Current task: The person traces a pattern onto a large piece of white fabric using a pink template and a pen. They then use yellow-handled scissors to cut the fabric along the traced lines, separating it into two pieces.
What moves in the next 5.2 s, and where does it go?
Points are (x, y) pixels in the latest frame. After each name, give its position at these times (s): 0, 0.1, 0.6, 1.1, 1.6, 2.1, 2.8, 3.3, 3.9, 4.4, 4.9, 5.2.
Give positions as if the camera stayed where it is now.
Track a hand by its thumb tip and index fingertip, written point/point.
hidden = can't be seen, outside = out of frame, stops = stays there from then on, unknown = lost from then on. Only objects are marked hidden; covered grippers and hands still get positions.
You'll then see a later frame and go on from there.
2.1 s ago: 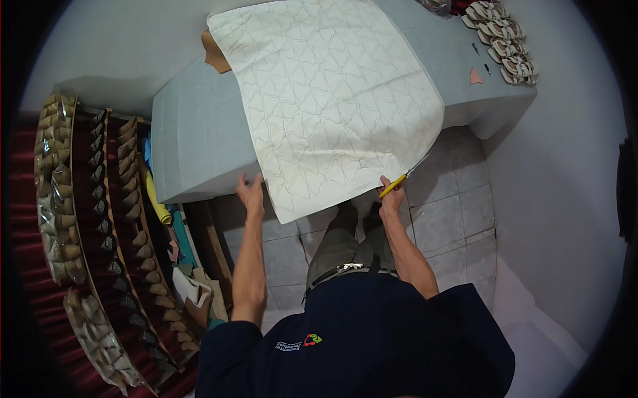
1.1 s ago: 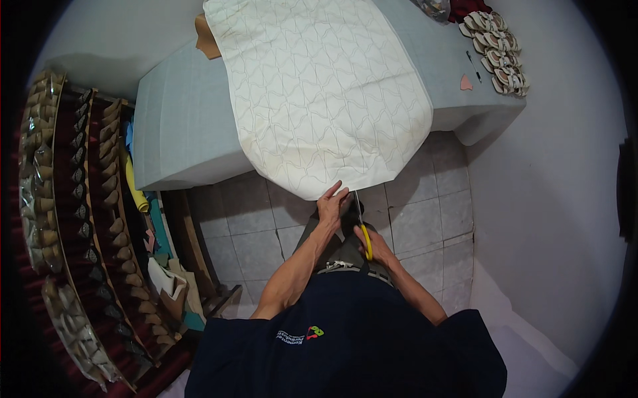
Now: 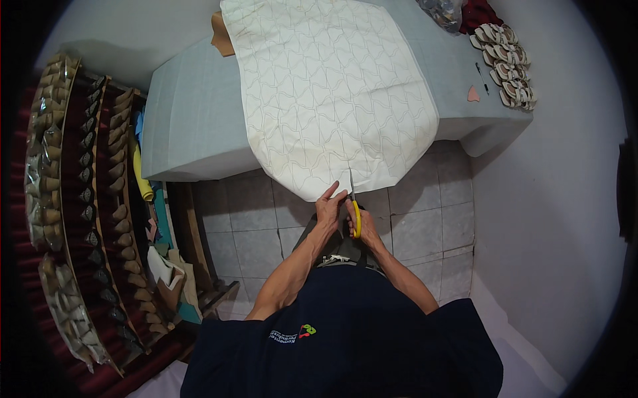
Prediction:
yellow-handled scissors: (355, 204) (355, 204) (355, 195) (354, 187) (354, 185) (351, 178) (348, 167) (346, 161) (344, 156) (342, 151) (340, 143) (340, 140)
left hand: (346, 193)/(338, 181) (345, 192)/(337, 181) (343, 192)/(335, 182) (342, 193)/(335, 183) (341, 194)/(334, 184) (341, 198)/(334, 187) (341, 206)/(335, 194) (339, 212)/(333, 200) (339, 216)/(333, 204) (340, 220)/(334, 208) (340, 223)/(335, 212) (333, 222)/(333, 213)
right hand: (347, 201)/(349, 220) (347, 202)/(350, 221) (348, 193)/(352, 210) (347, 184)/(351, 204) (345, 185)/(354, 203) (342, 175)/(349, 195) (339, 165)/(347, 186) (336, 160)/(343, 178) (335, 155)/(342, 174) (332, 147)/(340, 166) (330, 140)/(336, 156) (330, 137)/(337, 158)

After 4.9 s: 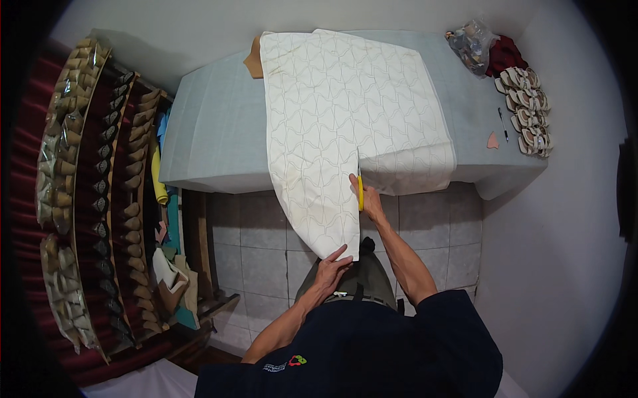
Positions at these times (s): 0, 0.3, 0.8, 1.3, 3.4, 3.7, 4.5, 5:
yellow-handled scissors: (360, 180) (360, 178) (360, 172) (361, 169) (358, 156) (355, 148) (358, 150) (359, 171)
left hand: (351, 258)/(347, 247) (344, 256)/(345, 247) (335, 253)/(331, 247) (344, 180)/(344, 148) (350, 177)/(349, 157) (349, 178)/(349, 159) (341, 186)/(348, 171) (333, 190)/(341, 176)
right hand: (351, 177)/(354, 192) (351, 174)/(356, 194) (350, 169)/(358, 189) (354, 167)/(360, 187) (349, 153)/(355, 174) (347, 143)/(351, 166) (351, 148)/(353, 171) (353, 166)/(355, 191)

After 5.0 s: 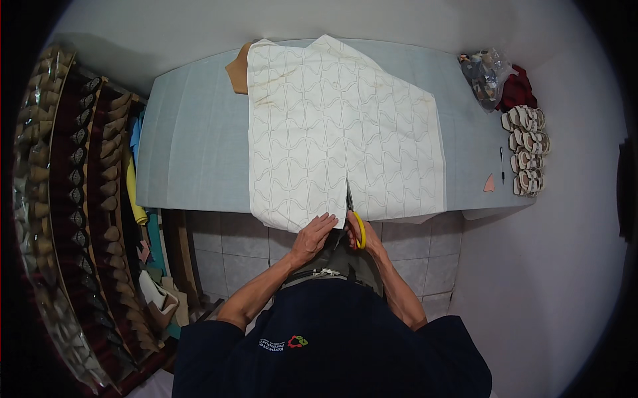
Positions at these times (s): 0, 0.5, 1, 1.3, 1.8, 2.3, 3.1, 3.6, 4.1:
yellow-handled scissors: (355, 214) (350, 196) (349, 195) (348, 193) (349, 187) (349, 180) (353, 178) (346, 176) (345, 170)
left hand: (327, 233)/(336, 220) (324, 233)/(333, 223) (325, 235)/(331, 226) (324, 238)/(331, 228) (324, 240)/(331, 231) (323, 242)/(329, 234) (348, 207)/(333, 179) (337, 210)/(334, 187) (326, 213)/(332, 194)
right hand: (349, 210)/(349, 232) (344, 192)/(348, 217) (341, 191)/(344, 214) (341, 189)/(343, 213) (340, 183)/(345, 206) (341, 176)/(347, 200) (346, 174)/(348, 197) (337, 172)/(341, 194) (336, 165)/(341, 188)

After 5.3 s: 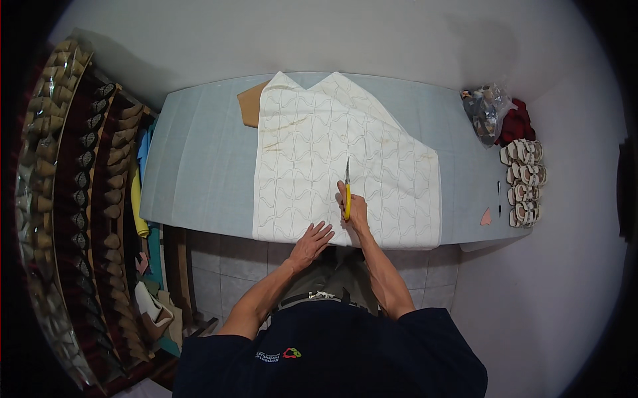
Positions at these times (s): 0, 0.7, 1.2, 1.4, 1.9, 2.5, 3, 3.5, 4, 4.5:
white patterned fabric sheet: (344, 179) (344, 187) (338, 200) (340, 192) (340, 192) (334, 187) (338, 186) (336, 151) (339, 175) (341, 178)
yellow-handled scissors: (348, 188) (350, 200) (345, 241) (344, 243) (341, 250) (343, 251) (345, 254) (344, 250) (345, 251) (338, 257)
left hand: (327, 246)/(334, 232) (328, 259)/(333, 252) (333, 278)/(335, 266) (321, 219)/(320, 206) (276, 105)/(244, 104) (284, 100)/(265, 105) (291, 96)/(286, 97) (242, 78)/(225, 75) (332, 260)/(334, 227) (328, 246)/(333, 232)
right hand: (339, 183)/(343, 205) (342, 197)/(346, 219) (336, 241)/(341, 255) (334, 243)/(339, 257) (330, 254)/(341, 262) (336, 255)/(348, 265) (336, 255)/(347, 265) (335, 252)/(349, 262) (340, 249)/(341, 269) (330, 254)/(331, 270)

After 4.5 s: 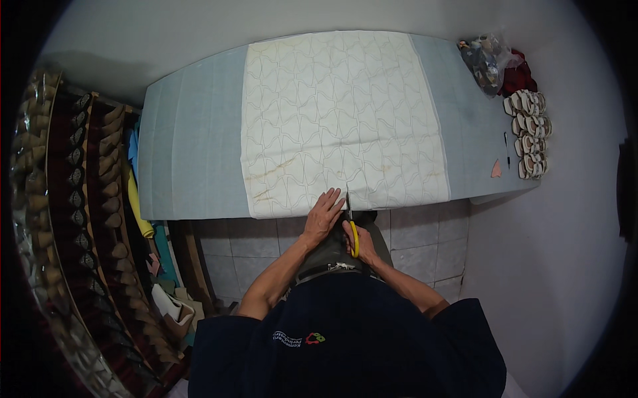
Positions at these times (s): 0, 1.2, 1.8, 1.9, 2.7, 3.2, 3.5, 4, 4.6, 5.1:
white patterned fabric sheet: (342, 139) (340, 140) (341, 138) (341, 138) (341, 139) (342, 134) (342, 134) (342, 132) (341, 126) (341, 121)
yellow-handled scissors: (352, 223) (354, 210) (349, 194) (349, 193) (347, 183) (346, 172) (344, 162) (343, 152) (342, 142) (341, 137)
left hand: (340, 213)/(344, 198) (338, 215)/(342, 207) (333, 211)/(339, 196) (331, 212)/(338, 197) (329, 212)/(337, 200) (327, 215)/(337, 203) (327, 217)/(337, 206) (328, 219)/(336, 208) (314, 156)/(315, 141) (312, 139)/(305, 124)
right hand: (344, 221)/(347, 238) (346, 207)/(351, 227) (343, 192)/(345, 214) (342, 190)/(343, 213) (340, 178)/(344, 202) (337, 167)/(342, 193) (334, 160)/(342, 183) (334, 148)/(342, 176) (333, 139)/(342, 163) (330, 134)/(339, 156)

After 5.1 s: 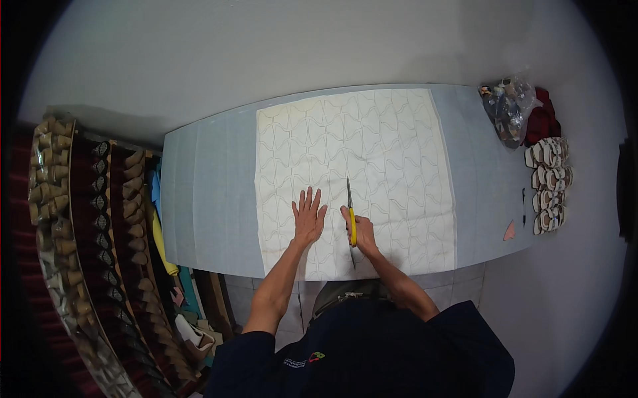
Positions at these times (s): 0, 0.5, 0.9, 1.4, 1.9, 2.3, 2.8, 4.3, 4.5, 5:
white patterned fabric sheet: (354, 191) (352, 186) (351, 184) (351, 181) (349, 181) (349, 180) hidden hidden (347, 179) (347, 180)
yellow-handled scissors: (352, 211) (347, 204) (348, 196) (351, 186) (348, 176) (345, 166) (347, 157) (344, 124) (342, 121) (371, 136)
left hand: (325, 209)/(318, 191) (323, 174)/(318, 159) (331, 163)/(325, 147) (333, 152)/(328, 138) (332, 142)/(327, 127) (332, 141)/(327, 127) unknown
right hand: (341, 209)/(350, 228) (338, 203)/(346, 224) (339, 194)/(345, 217) (341, 185)/(350, 207) (338, 173)/(347, 197) (335, 161)/(342, 187) (338, 152)/(346, 176) (335, 122)/(347, 145) (334, 119)/(346, 140) (364, 142)/(381, 144)

